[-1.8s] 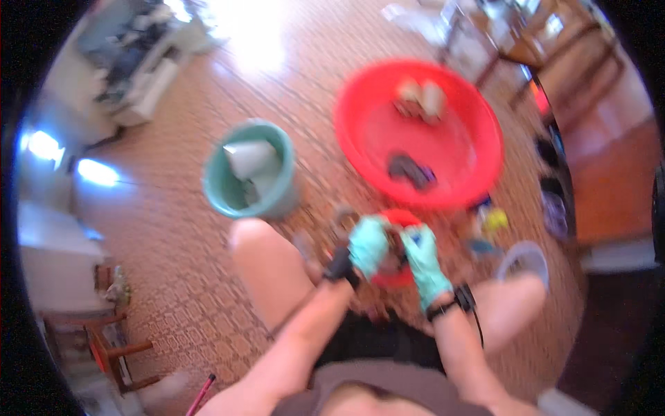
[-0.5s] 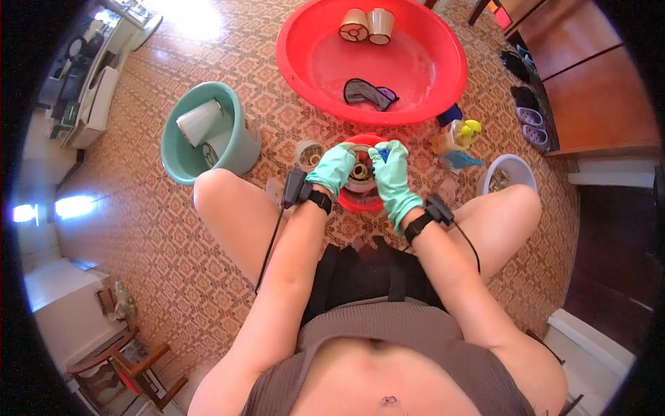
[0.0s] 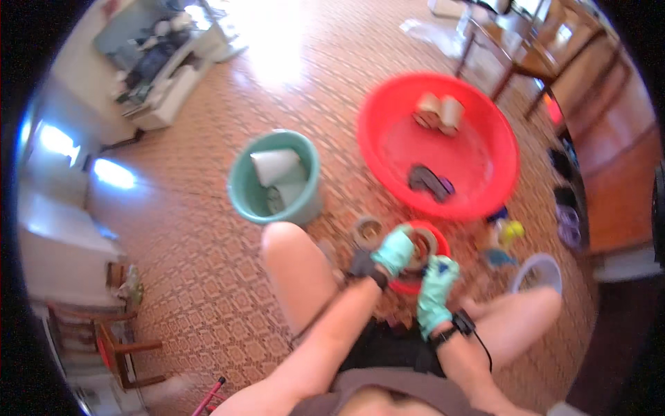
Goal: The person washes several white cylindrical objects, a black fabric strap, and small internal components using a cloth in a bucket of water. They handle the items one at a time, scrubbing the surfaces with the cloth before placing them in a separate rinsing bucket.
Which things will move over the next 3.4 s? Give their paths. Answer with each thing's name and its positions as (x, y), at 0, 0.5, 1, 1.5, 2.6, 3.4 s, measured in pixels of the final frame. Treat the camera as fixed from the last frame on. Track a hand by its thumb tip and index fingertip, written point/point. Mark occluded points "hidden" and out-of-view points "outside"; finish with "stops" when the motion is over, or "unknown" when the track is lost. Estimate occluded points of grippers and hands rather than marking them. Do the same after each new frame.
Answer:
white ribbed lampshade with gold rims: (415, 253) (415, 259) (413, 245) (411, 250) (406, 235) (399, 238)
blue and black cleaning cloth: (442, 267) (435, 255) (442, 244) (439, 236) (457, 242) (430, 228)
left hand: (413, 239)/(415, 232) (412, 244)/(419, 231) (417, 248)/(418, 225) (408, 244)/(408, 225) (377, 232)/(384, 238) (381, 247)/(386, 232)
right hand: (427, 255)/(432, 260) (423, 249)/(431, 253) (446, 233)/(447, 235) (424, 226)/(433, 227) (456, 233)/(458, 225) (436, 216)/(434, 214)

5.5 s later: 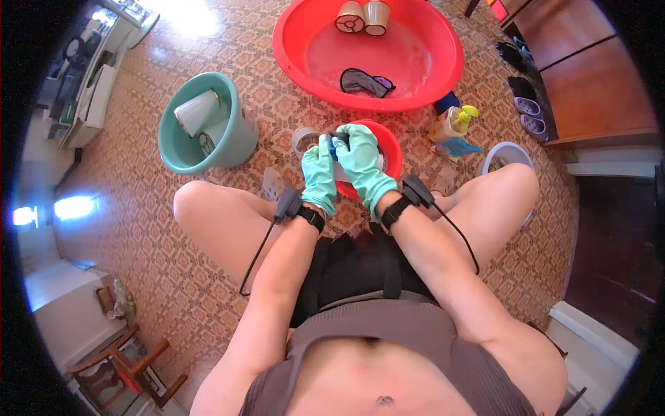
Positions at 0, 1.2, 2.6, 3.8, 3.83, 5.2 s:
white ribbed lampshade with gold rims: (348, 166) (355, 171) (356, 167) (359, 173) (359, 173) (365, 157)
blue and black cleaning cloth: (338, 145) (349, 143) (359, 131) (380, 136) (373, 138) (387, 129)
left hand: (321, 133)/(330, 149) (322, 130)/(329, 151) (323, 129)/(329, 134) (326, 128)/(326, 127) (325, 125)/(327, 127) (323, 122)/(335, 134)
right hand: (341, 136)/(344, 133) (334, 136)/(336, 131) (345, 118)/(347, 113) (365, 116)/(366, 111) (360, 118)/(362, 111) (377, 111)/(374, 109)

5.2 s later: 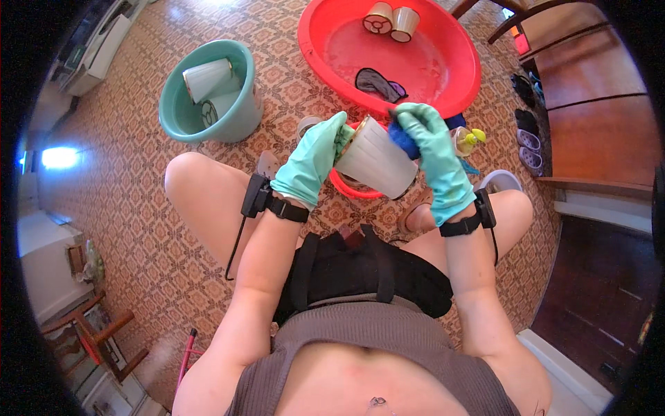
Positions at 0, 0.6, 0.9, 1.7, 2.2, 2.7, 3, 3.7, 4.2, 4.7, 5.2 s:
white ribbed lampshade with gold rims: (375, 158) (377, 168) (371, 169) (366, 169) (376, 171) (367, 178) (367, 186) (379, 180) (376, 183) (369, 188) (373, 171)
blue and black cleaning cloth: (405, 135) (388, 132) (384, 133) (383, 132) (392, 144) (362, 152) (359, 155) (406, 144) (388, 148) (398, 142) (408, 137)
left hand: (341, 114)/(350, 129) (338, 117)/(343, 137) (331, 113)/(337, 139) (328, 114)/(333, 139) (350, 111)/(358, 135) (344, 114)/(357, 133) (346, 118)/(358, 136) (338, 117)/(339, 139) (354, 119)/(350, 149) (354, 123)/(353, 149) (323, 113)/(339, 122)
right hand: (400, 115)/(396, 113) (370, 115)/(371, 114) (368, 117)/(370, 115) (371, 115)/(371, 111) (380, 124)/(380, 121) (361, 121)/(363, 122) (358, 122)/(363, 123) (396, 114)/(388, 121) (366, 110)/(369, 115) (374, 97)/(379, 107) (419, 106)/(403, 112)

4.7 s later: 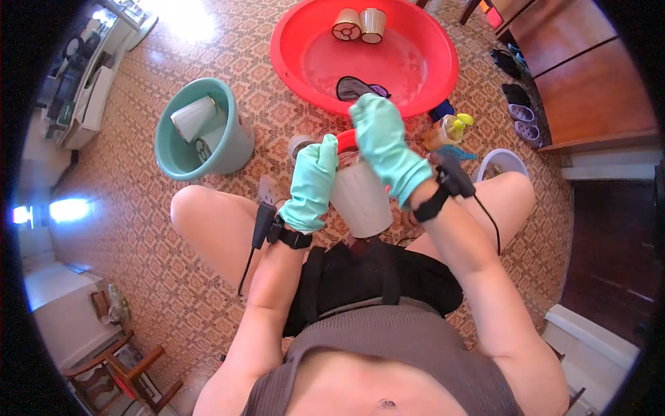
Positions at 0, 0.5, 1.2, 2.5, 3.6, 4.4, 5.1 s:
white ribbed lampshade with gold rims: (359, 196) (361, 178) (362, 149) (347, 160) (335, 133) (351, 144) (341, 133)
blue and black cleaning cloth: (381, 144) (390, 137) (380, 141) (383, 152) (380, 136) (388, 134) (382, 130)
left hand: (332, 136)/(337, 160) (303, 133)/(320, 137) (321, 136)/(354, 119) (324, 120)/(325, 140) (295, 126)/(322, 124) (309, 126)/(325, 127) (297, 122)/(312, 125)
right hand: (346, 107)/(354, 115) (395, 105)/(381, 114) (392, 122)/(377, 115) (377, 118)/(368, 127) (386, 115)/(388, 102) (382, 121)/(382, 112) (384, 117)/(376, 116)

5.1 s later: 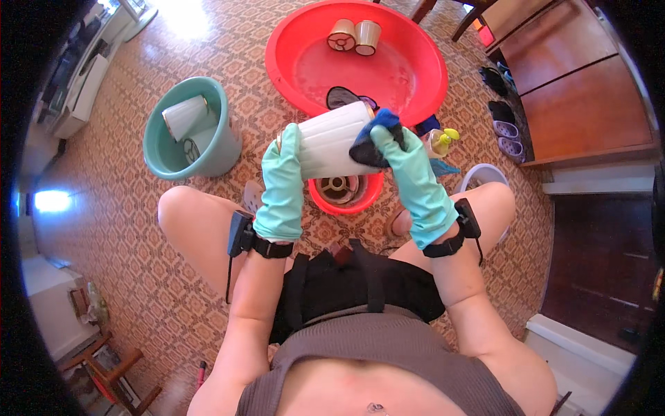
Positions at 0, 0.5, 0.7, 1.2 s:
blue and black cleaning cloth: (375, 140) (386, 143) (398, 155) (392, 152)
left hand: (292, 127)/(306, 131) (301, 132)/(312, 134) (299, 124)/(318, 123) (329, 143)/(325, 129)
right hand: (378, 128)/(370, 127) (393, 124)/(376, 125) (394, 153)/(389, 143) (392, 143)/(383, 138)

